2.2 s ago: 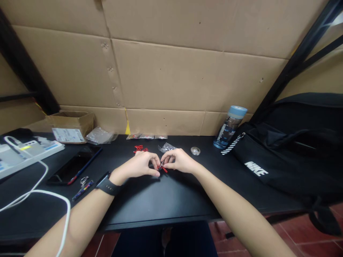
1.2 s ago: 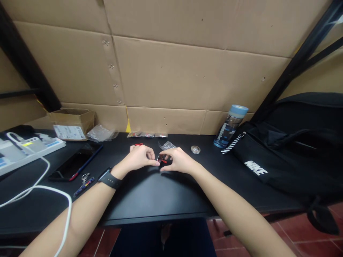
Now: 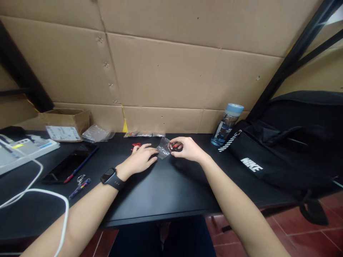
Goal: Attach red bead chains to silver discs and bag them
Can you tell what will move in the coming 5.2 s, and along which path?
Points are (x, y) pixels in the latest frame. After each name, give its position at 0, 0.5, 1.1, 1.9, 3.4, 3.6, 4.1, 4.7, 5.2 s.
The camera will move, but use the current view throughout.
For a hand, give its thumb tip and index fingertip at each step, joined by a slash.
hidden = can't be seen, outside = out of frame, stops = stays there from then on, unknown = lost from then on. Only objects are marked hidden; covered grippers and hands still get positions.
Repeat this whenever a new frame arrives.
silver disc: (175, 146) (173, 150) (173, 151) (172, 154) (163, 150) (163, 149) (168, 147) (166, 150) (165, 152)
red bead chain: (176, 146) (171, 150) (172, 150) (170, 153) (165, 150) (164, 150) hidden hidden hidden
left hand: (156, 158)/(160, 153) (161, 162)/(162, 158) (162, 166)/(165, 157) (161, 166)/(165, 158) (160, 168)/(165, 159) (161, 168)/(167, 161) (162, 168)/(167, 160) (162, 158)/(164, 141) (158, 153)/(161, 139)
right hand: (173, 154)/(169, 145) (167, 159)/(166, 150) (170, 157)/(172, 154) (172, 159)/(169, 156) (166, 153)/(165, 150) (166, 152)/(165, 148) (168, 153)/(167, 146) (171, 153)/(171, 151) (170, 155)/(170, 154)

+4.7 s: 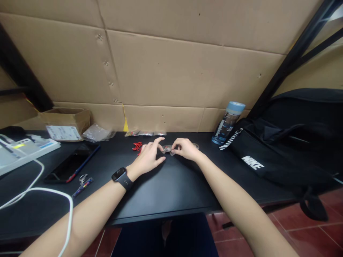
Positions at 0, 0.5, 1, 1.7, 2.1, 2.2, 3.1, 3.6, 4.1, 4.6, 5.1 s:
silver disc: (168, 149) (167, 151) (168, 153) (168, 152) (167, 156) (168, 157) (166, 160) hidden hidden hidden hidden
small clear plastic bag: (167, 149) (168, 151) (168, 153) (169, 152) (169, 156) (169, 156) (167, 159) (174, 144) (172, 141) (170, 132) (171, 133)
left hand: (163, 157)/(166, 139) (160, 152)/(163, 138) (163, 160)/(164, 143) (159, 157)/(162, 144) (158, 158)/(163, 159) (160, 157)/(162, 159) (164, 162)/(164, 160) (165, 161)/(170, 153) (143, 143)/(144, 140) (132, 145)/(140, 143) (141, 153)/(139, 155)
right hand: (172, 152)/(172, 150) (172, 154)/(172, 153) (174, 156)/(173, 155) (173, 152)/(175, 157) (172, 155)/(174, 156) (172, 155)/(171, 149) (167, 163)/(164, 158) (179, 147)/(173, 146) (179, 142)/(171, 140) (174, 137)/(172, 132) (195, 151)/(191, 142)

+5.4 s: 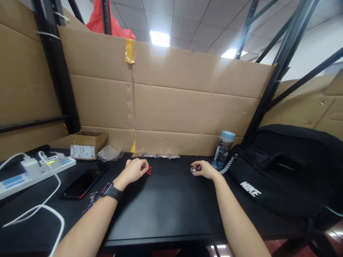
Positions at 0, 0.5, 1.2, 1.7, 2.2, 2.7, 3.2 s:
silver disc: (195, 168) (181, 166) (165, 170) stops
red bead chain: (148, 169) (157, 166) (163, 171) (164, 170) (166, 173) (164, 173) (163, 170)
left hand: (147, 168)/(147, 171) (156, 168)/(159, 165) (162, 171)/(160, 173) (164, 169)/(164, 171) (164, 171)/(163, 172) stops
right hand: (194, 175)/(191, 166) (181, 173)/(177, 161) (166, 180)/(165, 166) stops

